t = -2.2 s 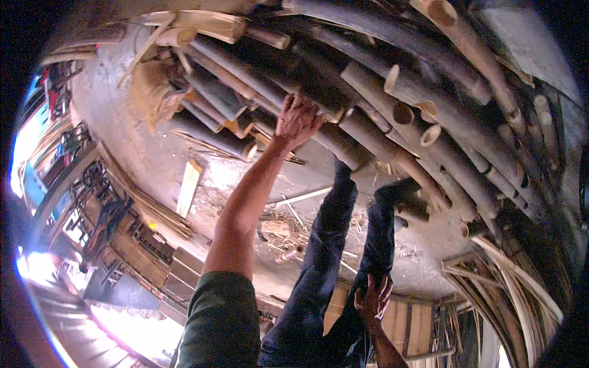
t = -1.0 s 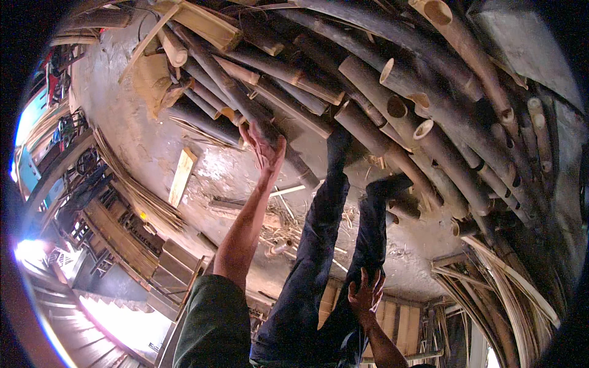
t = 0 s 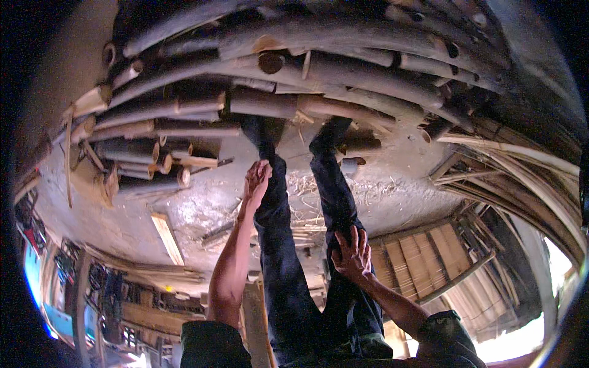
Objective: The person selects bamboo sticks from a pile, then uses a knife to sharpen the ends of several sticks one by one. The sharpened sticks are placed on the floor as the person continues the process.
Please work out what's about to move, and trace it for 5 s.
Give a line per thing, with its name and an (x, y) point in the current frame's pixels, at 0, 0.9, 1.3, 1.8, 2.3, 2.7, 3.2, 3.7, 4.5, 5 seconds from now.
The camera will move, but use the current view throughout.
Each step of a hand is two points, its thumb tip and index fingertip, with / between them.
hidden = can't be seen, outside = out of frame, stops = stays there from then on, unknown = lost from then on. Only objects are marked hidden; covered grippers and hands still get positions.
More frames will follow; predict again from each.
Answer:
left hand: (269, 166)/(268, 163) (244, 189)/(240, 185) (256, 229)/(238, 197) (257, 218)/(242, 192) (258, 211)/(241, 195) (262, 215)/(245, 199) (265, 219)/(248, 205) (274, 224)/(256, 209) (280, 231)/(265, 218) (273, 227)/(258, 211)
right hand: (335, 253)/(339, 232) (303, 245)/(311, 225) (299, 243)/(306, 223) (295, 240)/(301, 220) (295, 242)/(303, 223) (301, 241)/(309, 220) (308, 246)/(316, 226) (313, 245)/(322, 226) (320, 247)/(326, 226) (308, 245)/(317, 224)

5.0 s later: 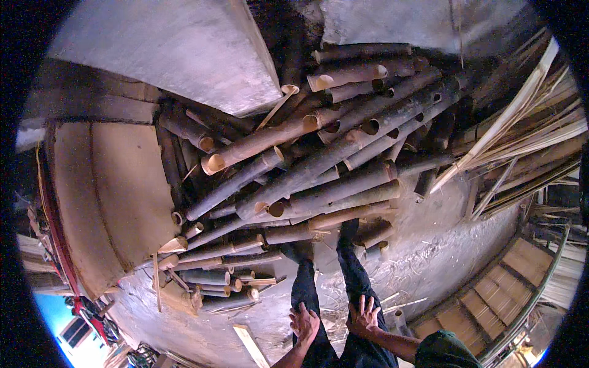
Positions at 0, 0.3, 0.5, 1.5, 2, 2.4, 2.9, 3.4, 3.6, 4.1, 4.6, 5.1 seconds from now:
short brown bamboo tube with holes: (350, 75) (350, 75) (350, 75) (350, 75) (350, 75) (350, 75) (350, 75) (350, 75) (350, 75) (348, 73) (361, 94) (381, 164)
left hand: (312, 312)/(300, 303) (306, 309)/(296, 301) (305, 308)/(296, 300) (310, 312)/(301, 304) (312, 313)/(302, 305) (312, 313)/(301, 305) (310, 312)/(299, 305) (305, 296)/(294, 285) (308, 208)/(301, 190) (308, 96)/(310, 69) (314, 127)/(312, 102) (357, 265)/(344, 243)
right hand: (348, 321)/(352, 304) (343, 320)/(348, 306) (340, 321)/(346, 306) (348, 321)/(351, 304) (349, 323)/(354, 305) (349, 322)/(353, 305) (348, 322)/(351, 305) (342, 320)/(346, 305) (343, 315)/(347, 301) (369, 296)/(370, 279) (354, 302)/(356, 290) (356, 281)/(353, 276)

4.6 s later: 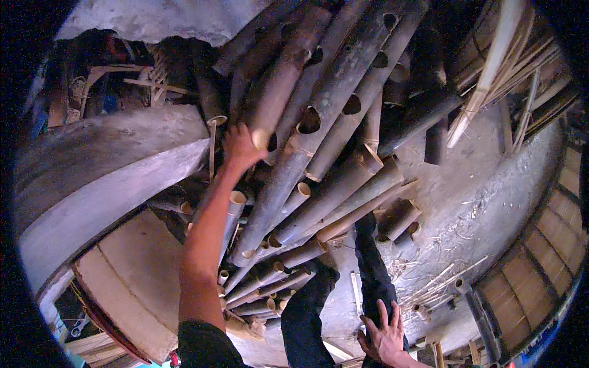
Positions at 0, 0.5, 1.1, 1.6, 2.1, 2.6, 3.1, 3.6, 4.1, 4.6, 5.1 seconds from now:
short brown bamboo tube with holes: (287, 78) (299, 205) outside outside outside outside outside (317, 275) (310, 263) (295, 133) (294, 72)
left hand: (259, 148)/(241, 123) (319, 332)/(314, 296) unknown
right hand: (361, 335)/(365, 319) (357, 316)/(359, 305) outside outside outside outside outside outside/(303, 332) (333, 320)/(328, 300) (379, 317)/(383, 309) (382, 324)/(385, 317)

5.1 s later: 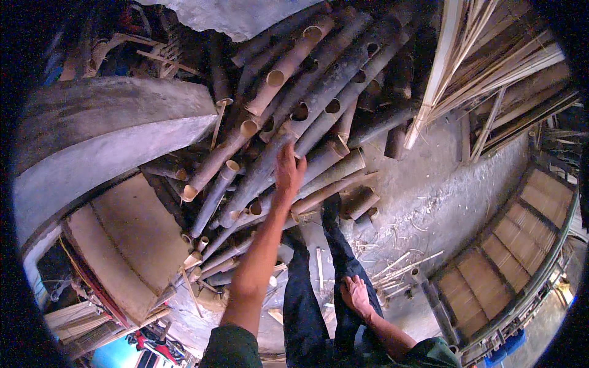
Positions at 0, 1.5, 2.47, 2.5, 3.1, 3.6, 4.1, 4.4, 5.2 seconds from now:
left hand: (303, 159)/(289, 140) (312, 289)/(308, 282) (317, 285)/(315, 280) (317, 286)/(315, 281) (317, 292)/(311, 286) (313, 297)/(308, 291) (325, 304)/(320, 297) (330, 306)/(325, 300) (349, 302)/(345, 298)
right hand: (343, 286)/(346, 280) (350, 284)/(351, 278) (351, 282)/(352, 277) (351, 282)/(352, 277) (348, 287)/(350, 282) (346, 293)/(347, 289) (348, 303)/(351, 301) (350, 305)/(354, 303) (372, 288)/(374, 285)

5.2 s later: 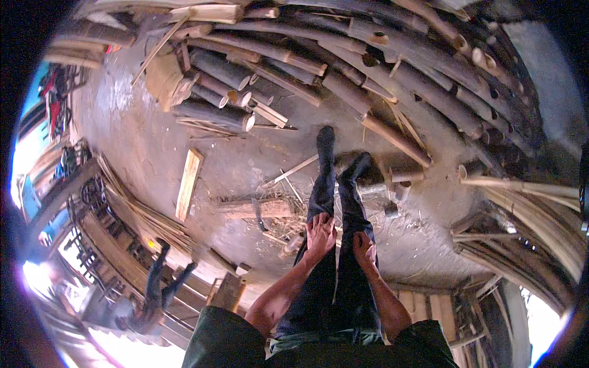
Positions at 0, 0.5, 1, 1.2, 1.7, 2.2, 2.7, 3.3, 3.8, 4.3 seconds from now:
left hand: (334, 228)/(334, 219) (341, 221)/(337, 213) (300, 231)/(298, 226) (290, 229)/(290, 225) (264, 225)/(262, 218) (261, 231)/(260, 225) (249, 195)/(247, 187) (253, 202)/(254, 196) (225, 193)/(228, 189) (205, 197)/(204, 190)
right hand: (356, 235)/(358, 234) (366, 232)/(368, 230) (355, 236)/(357, 233) (345, 237)/(348, 234) (286, 226)/(290, 222) (114, 285)/(113, 280) (144, 170)/(140, 158) (261, 130)/(264, 127) (237, 127)/(240, 125) (242, 169)/(246, 168)

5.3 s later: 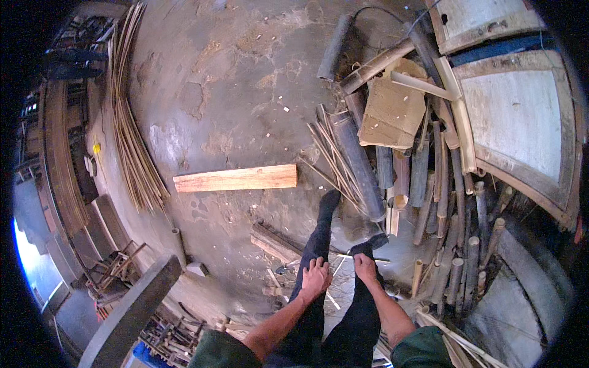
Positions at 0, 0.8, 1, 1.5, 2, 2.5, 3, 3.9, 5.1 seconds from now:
split half bamboo piece: (377, 66) (377, 66) (377, 66) (388, 70) (331, 84) (224, 159) (297, 248) (248, 258) (304, 227)
left hand: (330, 273)/(326, 267) (332, 193)/(329, 180) (302, 178)/(297, 172) (290, 137)/(293, 136) (263, 153)/(262, 158) (263, 118)/(279, 144) (310, 276)/(322, 251) (251, 266)/(258, 247) (296, 226)/(303, 219)
right hand: (357, 256)/(356, 256) (352, 175)/(350, 175) (347, 117)/(346, 119) (353, 100)/(354, 98) (287, 131)/(298, 120) (202, 247)/(228, 240) (200, 271)/(204, 267) (236, 304)/(240, 302) (268, 258)/(281, 262)

